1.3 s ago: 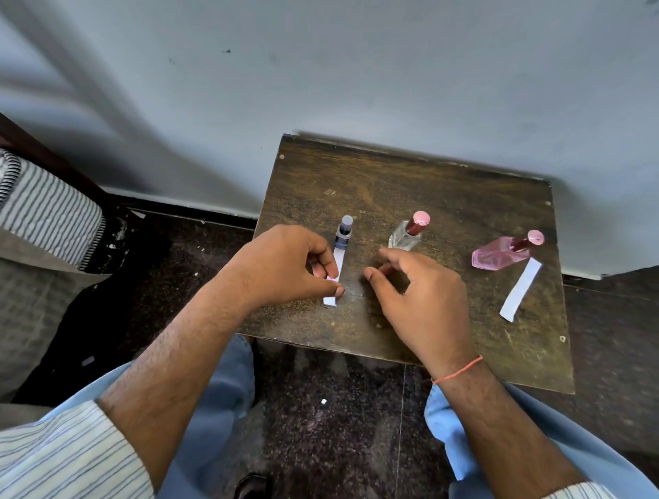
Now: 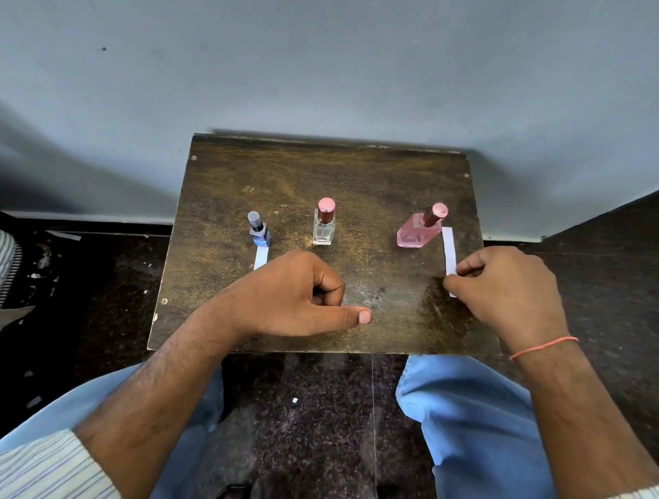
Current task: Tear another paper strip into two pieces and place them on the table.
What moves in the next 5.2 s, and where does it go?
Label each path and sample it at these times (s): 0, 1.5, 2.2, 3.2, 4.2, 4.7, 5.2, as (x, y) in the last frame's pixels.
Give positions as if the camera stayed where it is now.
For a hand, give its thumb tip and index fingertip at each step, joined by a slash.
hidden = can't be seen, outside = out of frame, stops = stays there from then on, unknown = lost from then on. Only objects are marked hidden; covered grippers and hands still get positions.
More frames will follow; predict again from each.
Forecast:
folded white paper strip: (450, 259) (342, 273) (327, 257) (322, 258) (324, 263) (327, 296) (324, 282)
left hand: (361, 320)/(309, 316) (351, 275)/(354, 278) (333, 251)/(334, 257) (331, 252)/(333, 259) (332, 251)/(334, 263) (331, 285)/(344, 287) (332, 284)/(344, 304)
right hand: (444, 276)/(453, 276) (356, 297)/(367, 293) (333, 294)/(344, 263) (334, 282)/(344, 260) (360, 266)/(348, 262) (386, 238)/(382, 230) (432, 214)/(438, 199)

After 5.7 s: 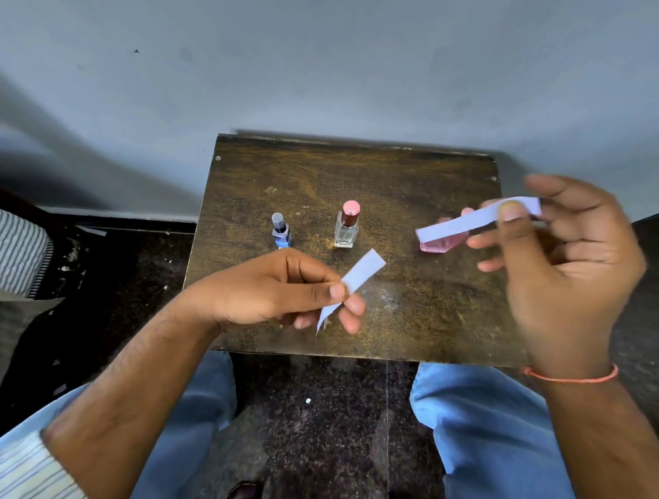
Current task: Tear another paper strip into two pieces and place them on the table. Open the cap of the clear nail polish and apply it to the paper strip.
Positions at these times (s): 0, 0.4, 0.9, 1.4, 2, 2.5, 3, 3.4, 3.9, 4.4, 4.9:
folded white paper strip: (348, 284) (353, 237) (370, 274) (470, 294) (492, 282) stops
white paper strip: (477, 219) (382, 259) (375, 300) (372, 284) (371, 302) (349, 305) (323, 304) (298, 258) (326, 246) (326, 252) (326, 293)
clear glass bottle: (346, 233) (346, 233) (346, 233) (346, 233) (346, 233) (346, 233) (346, 233) (338, 248) (359, 280) (394, 263) (405, 255)
metallic pink bottle cap: (350, 212) (350, 212) (350, 212) (350, 212) (350, 212) (350, 212) (350, 212) (352, 214) (342, 238) (333, 227) (336, 274)
left hand: (346, 293)/(363, 313) (350, 236)/(382, 242) (366, 273)/(390, 286) (368, 296)/(378, 300) (368, 318)/(384, 302) (346, 323)/(372, 286) (322, 317)/(347, 285) (311, 259)/(322, 237) (340, 241)/(352, 223) (328, 218)/(350, 226) (332, 265)/(355, 286)
right hand: (514, 205)/(532, 188) (401, 262)/(398, 263) (394, 254)/(391, 259) (497, 281)/(469, 275) (489, 262)/(494, 258) (545, 213)/(555, 183) (358, 235)/(366, 196) (342, 246)/(346, 229) (358, 274)/(345, 256) (393, 257)/(374, 250) (363, 253)/(363, 254)

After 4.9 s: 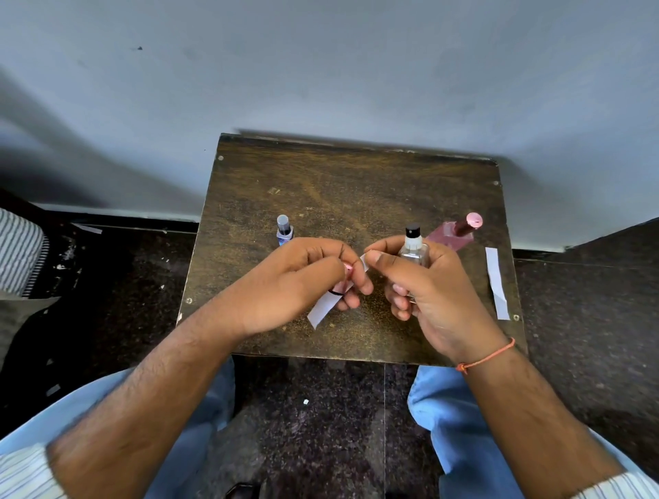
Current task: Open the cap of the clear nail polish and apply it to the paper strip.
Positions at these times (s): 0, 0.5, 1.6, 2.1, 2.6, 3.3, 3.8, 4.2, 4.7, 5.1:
white paper strip: (333, 296) (340, 278) (340, 273) (339, 274) (338, 273) (338, 273) (338, 275) (345, 288) stops
clear glass bottle: (414, 259) (417, 254) (410, 256) (411, 255) (414, 255) (416, 256) (405, 259) (410, 257) (400, 261) (388, 262)
left hand: (339, 268)/(362, 290) (344, 251)/(358, 274) (345, 255)/(353, 276) (344, 255)/(353, 275) (344, 255)/(354, 274) (345, 255)/(355, 274) (347, 257)/(356, 275) (353, 271)/(359, 292) (352, 283)/(352, 300) (348, 307)/(340, 329)
right hand: (370, 257)/(369, 258) (373, 251)/(372, 252) (387, 230)/(389, 269) (388, 230)/(391, 270) (392, 231)/(396, 270) (394, 231)/(393, 270) (361, 257)/(362, 260) (366, 252)/(368, 256) (356, 262)/(362, 265) (357, 260)/(368, 275)

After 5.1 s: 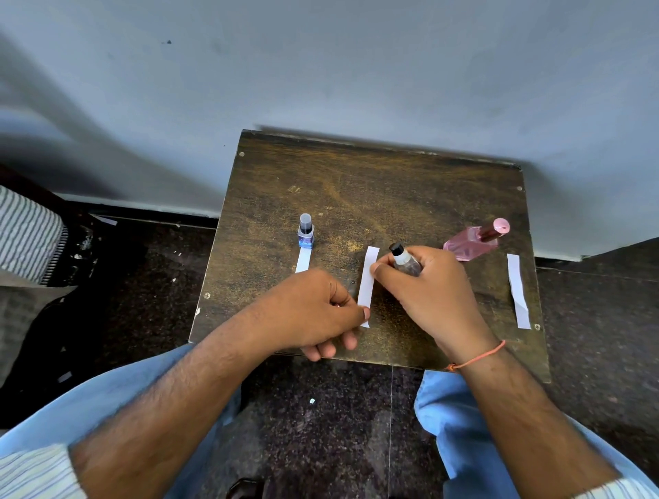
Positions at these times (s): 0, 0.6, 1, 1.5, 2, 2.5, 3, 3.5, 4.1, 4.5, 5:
clear glass bottle: (408, 265) (399, 262) (403, 261) (412, 248) (408, 261) (418, 265) (415, 233) (393, 232) (384, 243) stops
metallic pink bottle cap: hidden hidden hidden (350, 200) (371, 216) (396, 235) (412, 205) (403, 212) (399, 228) stops
left hand: (367, 309)/(359, 331) (355, 345)/(358, 370) (333, 335)/(359, 347) (358, 224)/(361, 184) (377, 233)/(374, 201) (392, 253)/(401, 221) (391, 255)/(383, 244) (377, 337)/(387, 286) (372, 342)/(388, 293) (373, 342)/(391, 293) (389, 303)/(395, 293)
right hand: (377, 261)/(387, 277) (380, 257)/(399, 276) (383, 259)/(403, 273) (394, 252)/(398, 243) (383, 267)/(389, 244) (393, 273)/(395, 250) (401, 241)/(410, 215) (384, 238)/(394, 221) (383, 250)/(390, 217) (379, 252)/(387, 216) (383, 260)/(397, 216)

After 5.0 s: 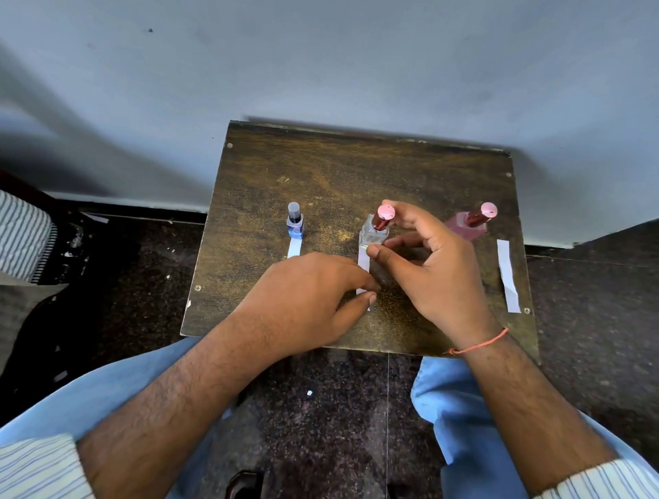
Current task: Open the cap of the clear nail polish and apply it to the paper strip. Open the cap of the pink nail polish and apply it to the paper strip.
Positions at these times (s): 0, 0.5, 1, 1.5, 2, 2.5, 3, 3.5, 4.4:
clear glass bottle: (372, 235) (398, 232) stops
pink glass bottle: (463, 226) (463, 226) (463, 226) (460, 237) (419, 290) (433, 266) (442, 258) stops
metallic pink bottle cap: (484, 213) (484, 213) (484, 213) (476, 221) (428, 250) (388, 182) (368, 145) (355, 155) (376, 200)
left hand: (379, 289)/(385, 280) (402, 289)/(398, 294) (432, 286)/(426, 286) (430, 268)/(438, 257) (432, 262)/(436, 238) (392, 196)/(393, 172) (370, 152)/(380, 127) (359, 165)/(359, 149) (364, 212)/(370, 176)
right hand: (372, 248)/(385, 203) (396, 256)/(406, 218) (487, 234)/(517, 231) (455, 244)/(467, 215) (419, 285)/(415, 261) (432, 274)/(429, 248) (436, 268)/(437, 241) stops

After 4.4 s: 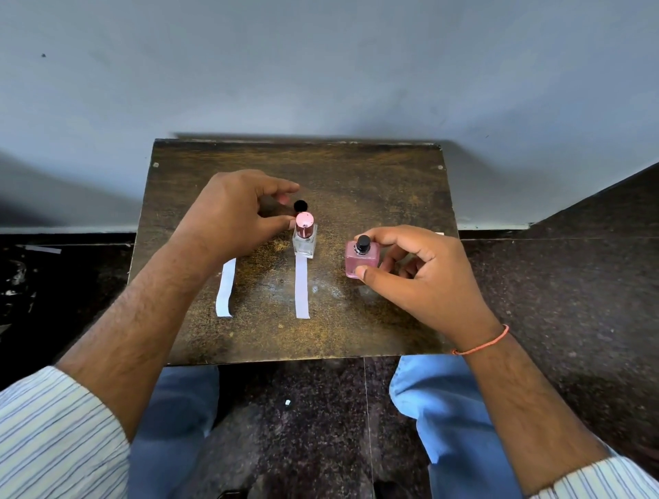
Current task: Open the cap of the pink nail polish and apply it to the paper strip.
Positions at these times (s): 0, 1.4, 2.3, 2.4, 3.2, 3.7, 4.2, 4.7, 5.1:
folded white paper strip: hidden (466, 273) (346, 255) (350, 251) (345, 269) (350, 292) (351, 308) (329, 329) (319, 324)
pink glass bottle: (361, 259) (353, 313) stops
left hand: (295, 220)/(298, 183) (325, 271)/(330, 276) (352, 272)/(358, 255) (352, 283)/(359, 259) (350, 277)/(350, 273) (353, 318)/(356, 319) (356, 273)/(354, 276) (339, 276)/(349, 281) (341, 275)/(342, 289)
right hand: (363, 270)/(364, 243) (456, 271)/(465, 266) (383, 249)/(377, 229) (378, 249)/(382, 232) (366, 294)/(366, 233) (366, 274)/(361, 248) (364, 262)/(359, 245) (368, 254)/(373, 232) (376, 248)/(384, 226)

